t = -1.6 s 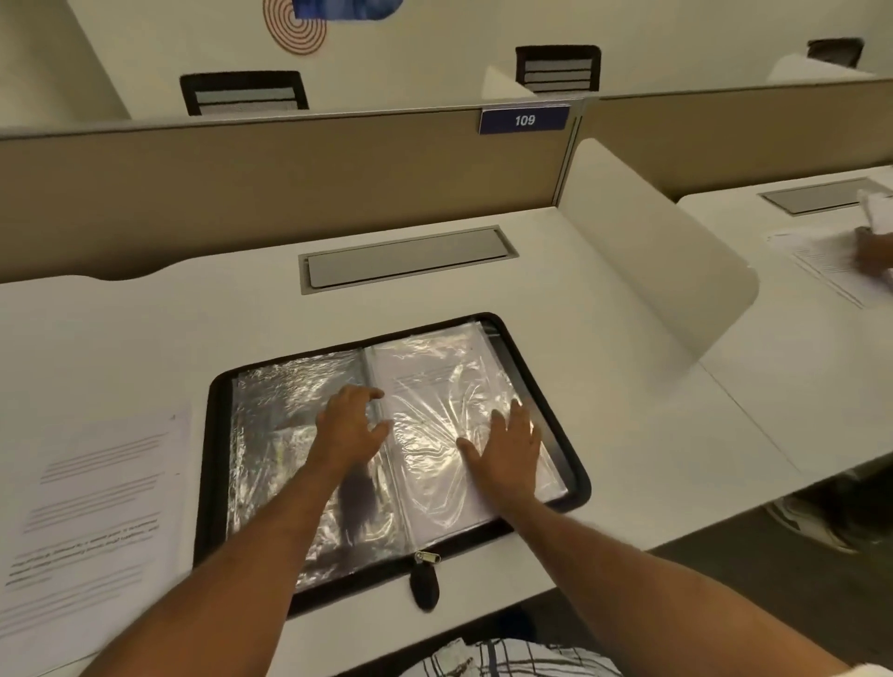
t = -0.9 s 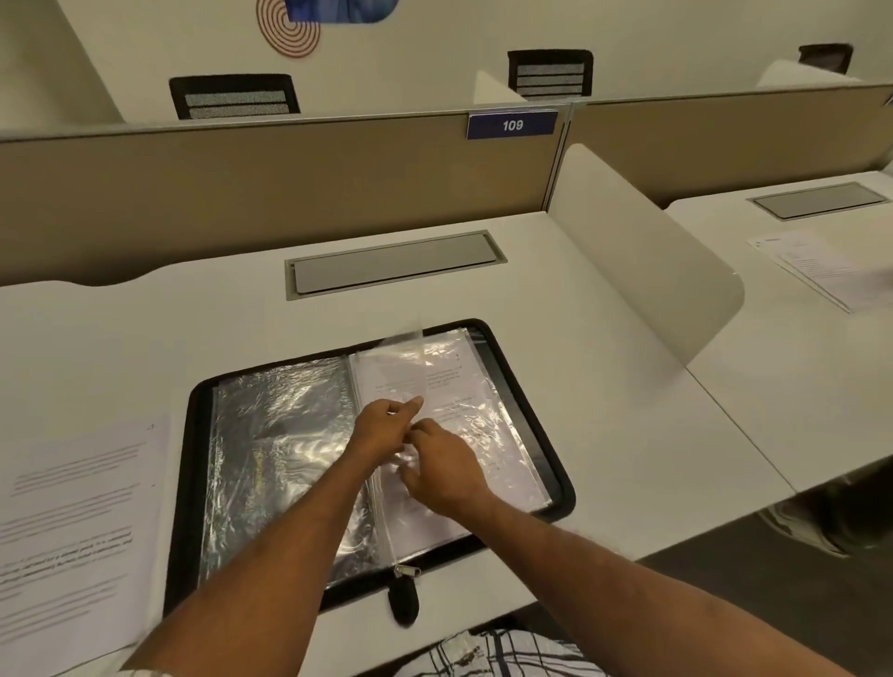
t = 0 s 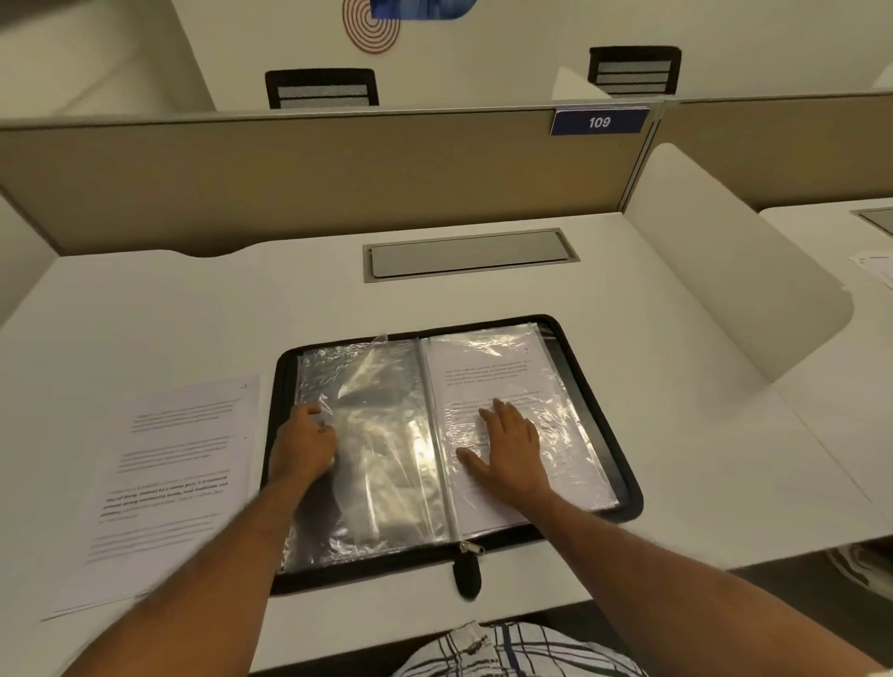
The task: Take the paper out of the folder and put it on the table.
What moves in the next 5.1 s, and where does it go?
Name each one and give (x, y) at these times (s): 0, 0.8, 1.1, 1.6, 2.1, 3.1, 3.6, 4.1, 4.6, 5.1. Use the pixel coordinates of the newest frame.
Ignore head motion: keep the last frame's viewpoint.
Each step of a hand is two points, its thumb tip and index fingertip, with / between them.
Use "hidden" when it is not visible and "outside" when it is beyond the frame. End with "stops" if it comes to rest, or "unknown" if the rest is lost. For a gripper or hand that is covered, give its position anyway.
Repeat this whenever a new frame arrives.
left hand: (326, 430)/(321, 413) (362, 415)/(339, 379) (368, 421)/(330, 362) (366, 433)/(320, 372) (322, 384)/(296, 342) (372, 384)/(372, 357) (471, 408)/(460, 368) (479, 408)/(464, 369) (465, 357)/(448, 329) (480, 357)/(470, 347)
right hand: (458, 444)/(482, 409) (479, 438)/(503, 400) (482, 441)/(506, 402) (481, 441)/(505, 401) (490, 430)/(508, 390) (503, 415)/(520, 395) (505, 407)/(520, 368) (506, 361)/(531, 333) (504, 357)/(508, 357) (512, 347)/(513, 335)

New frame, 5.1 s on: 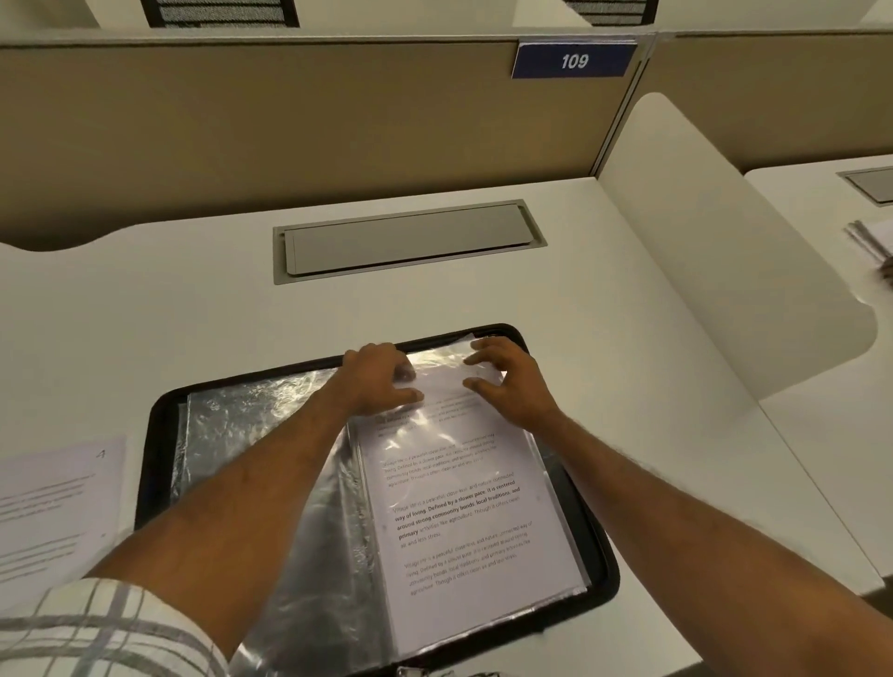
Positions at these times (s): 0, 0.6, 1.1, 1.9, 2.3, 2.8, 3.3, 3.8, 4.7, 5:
printed paper sheet: (466, 496) (466, 496) (430, 377) (415, 279) (398, 224) (396, 325) (336, 438) (181, 564) outside outside
left hand: (425, 393)/(413, 376) (430, 374)/(420, 381) (398, 296)/(394, 291) (353, 291)/(354, 285) (332, 240)/(333, 235) (325, 336)/(322, 325) (260, 463)/(253, 451) (87, 587)/(88, 561) outside outside
right hand: (464, 381)/(467, 363) (489, 353)/(488, 327) (451, 308)/(462, 311) (465, 255)/(462, 261) (458, 265)/(458, 271) (452, 310)/(449, 314) (401, 407)/(401, 412) (265, 510)/(265, 513) (62, 575)/(80, 575) (45, 583)/(69, 600)

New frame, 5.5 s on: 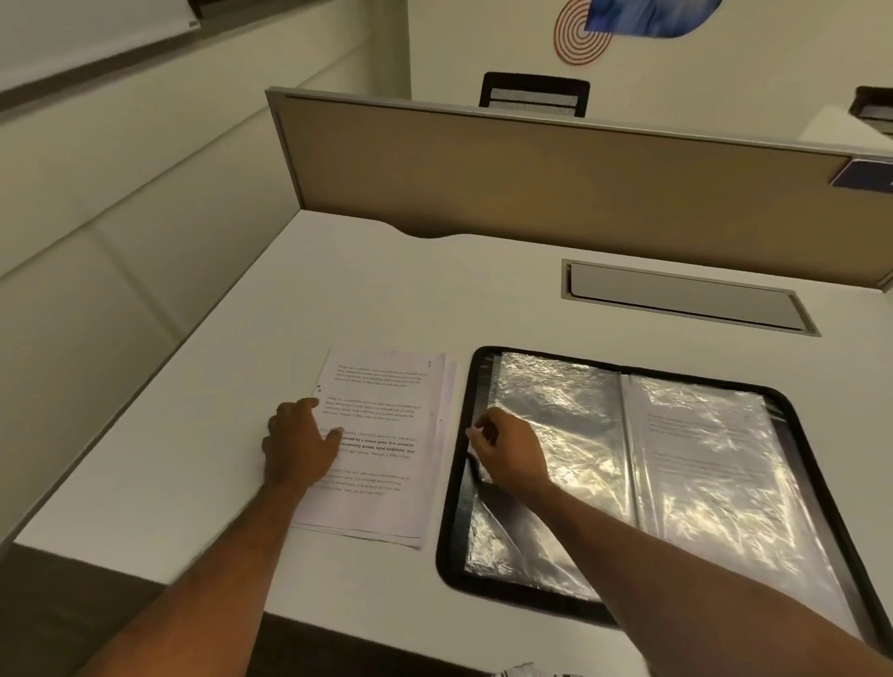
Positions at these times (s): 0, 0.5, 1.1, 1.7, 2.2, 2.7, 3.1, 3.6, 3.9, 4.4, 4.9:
clear plastic sleeve: (719, 482) (719, 482) (718, 510) (622, 458) (540, 462) (549, 467) stops
left hand: (340, 431)/(313, 406) (499, 455)/(481, 422) (619, 510)/(609, 467) (641, 447)/(600, 433) (538, 404)/(529, 426) (624, 432)/(579, 399) (697, 459)/(651, 409) (697, 465)/(660, 417) (692, 449)/(652, 413) (709, 400)/(689, 380) (707, 408)/(689, 403)
right hand: (468, 429)/(476, 430) (610, 486)/(644, 467) (709, 554)/(762, 539) (611, 537)/(600, 492) (623, 531)/(621, 482) (710, 477)/(716, 447) (733, 453)/(745, 413) (725, 428)/(735, 382) (724, 409)/(737, 369) (747, 398)/(747, 393) (753, 372)/(755, 380)

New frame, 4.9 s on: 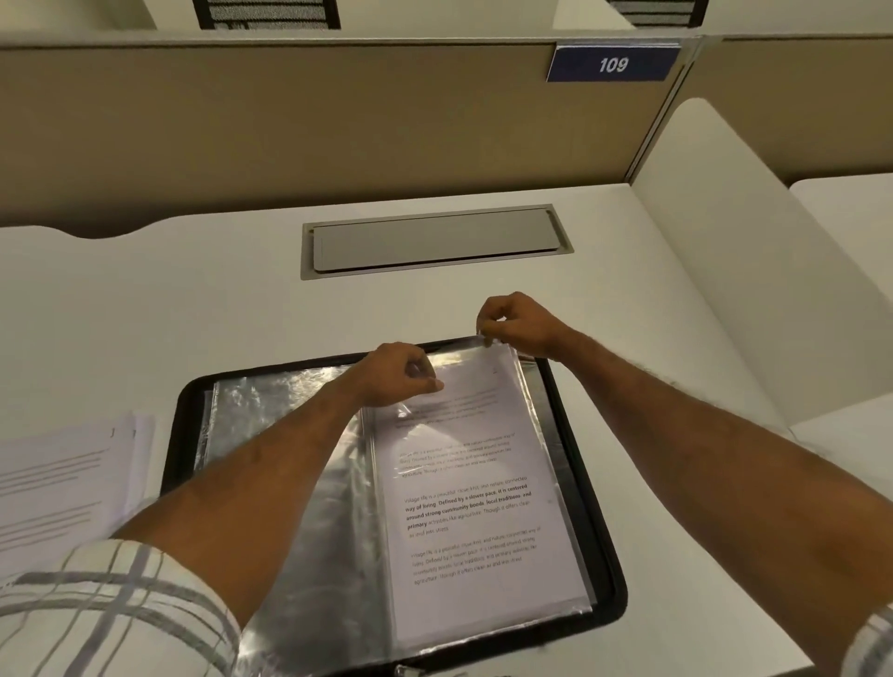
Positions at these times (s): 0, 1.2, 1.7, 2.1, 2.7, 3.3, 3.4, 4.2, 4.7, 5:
printed paper sheet: (477, 489) (477, 489) (470, 470) (459, 449) (436, 356) (442, 266) (440, 257) (415, 360) (351, 468) (272, 508)
left hand: (444, 387)/(432, 381) (471, 354)/(452, 366) (439, 317)/(447, 322) (437, 331)/(437, 329) (406, 269)/(404, 271) (389, 282)/(384, 276) (382, 272)/(377, 266) (353, 360)/(349, 347) (292, 459)/(292, 446) (218, 494)/(210, 465)
right hand: (483, 332)/(483, 341) (477, 313)/(488, 333) (478, 338)/(481, 329) (478, 336)/(479, 320) (464, 314)/(467, 312) (485, 246)/(485, 248) (487, 239)/(486, 240) (471, 350)/(472, 340) (410, 447)/(412, 433) (342, 482)/(342, 464)

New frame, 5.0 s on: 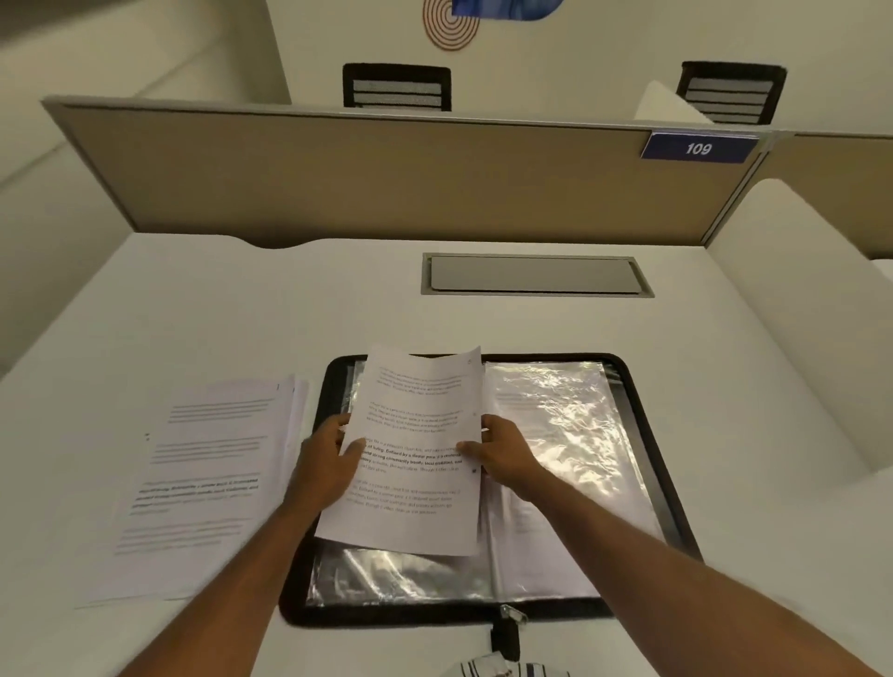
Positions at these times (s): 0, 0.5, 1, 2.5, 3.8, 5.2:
printed paper sheet: (409, 452) (316, 463) (251, 482) (219, 468) stops
clear plastic sleeve: (565, 468) (565, 468) (565, 468) (565, 468) (552, 477) (405, 480)
left hand: (363, 439)/(355, 418) (198, 448)/(186, 438) (187, 471)/(148, 454) (202, 470)/(161, 450) (529, 471)/(503, 417) (418, 409)/(382, 372)
right hand: (460, 445)/(460, 431) (358, 454)/(356, 438) (286, 465)/(293, 453) (305, 488)/(317, 462) (566, 488)/(589, 457) (536, 464)/(586, 424)

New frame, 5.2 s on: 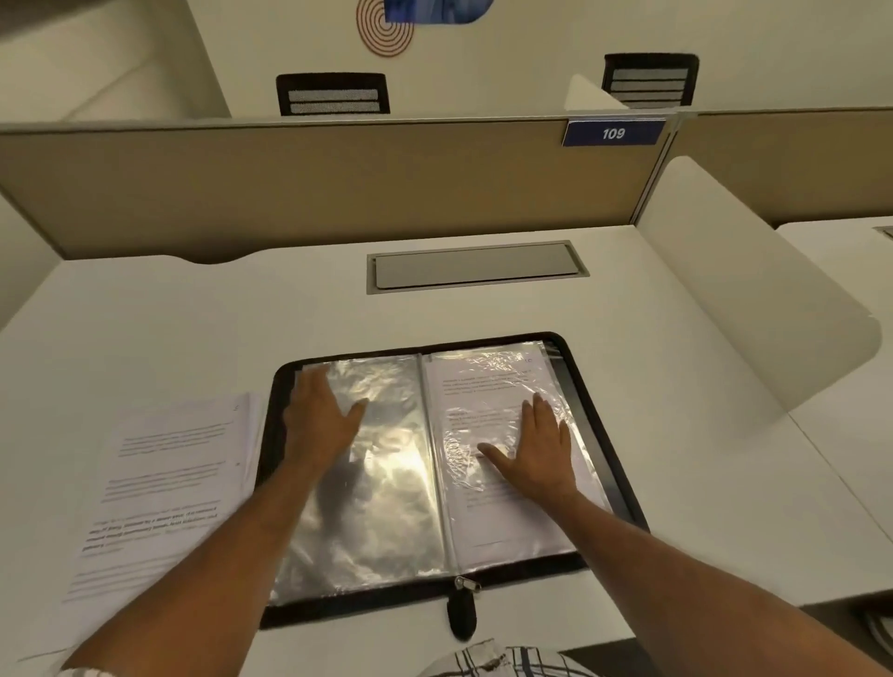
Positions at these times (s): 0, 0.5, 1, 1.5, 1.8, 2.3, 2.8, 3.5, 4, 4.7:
printed paper sheet: (509, 454) (509, 454) (509, 454) (509, 454) (509, 454) (509, 454) (518, 450) (503, 407) (487, 372) (468, 289)
left hand: (365, 402)/(328, 370) (464, 434)/(450, 381) (475, 440)/(465, 391) (473, 417)/(462, 372) (476, 402)/(462, 353) (470, 385)/(465, 366) (466, 378)/(466, 373) (443, 337)/(431, 328) (432, 327)/(423, 318) (414, 256)/(410, 254)
right hand: (481, 441)/(529, 399) (512, 441)/(556, 407) (515, 440)/(532, 423) (514, 399)/(529, 380) (512, 382)/(524, 364) (494, 343)/(484, 345) (482, 350)/(488, 349) (488, 335)/(486, 331) (479, 294)/(480, 290) (501, 285)/(501, 285)

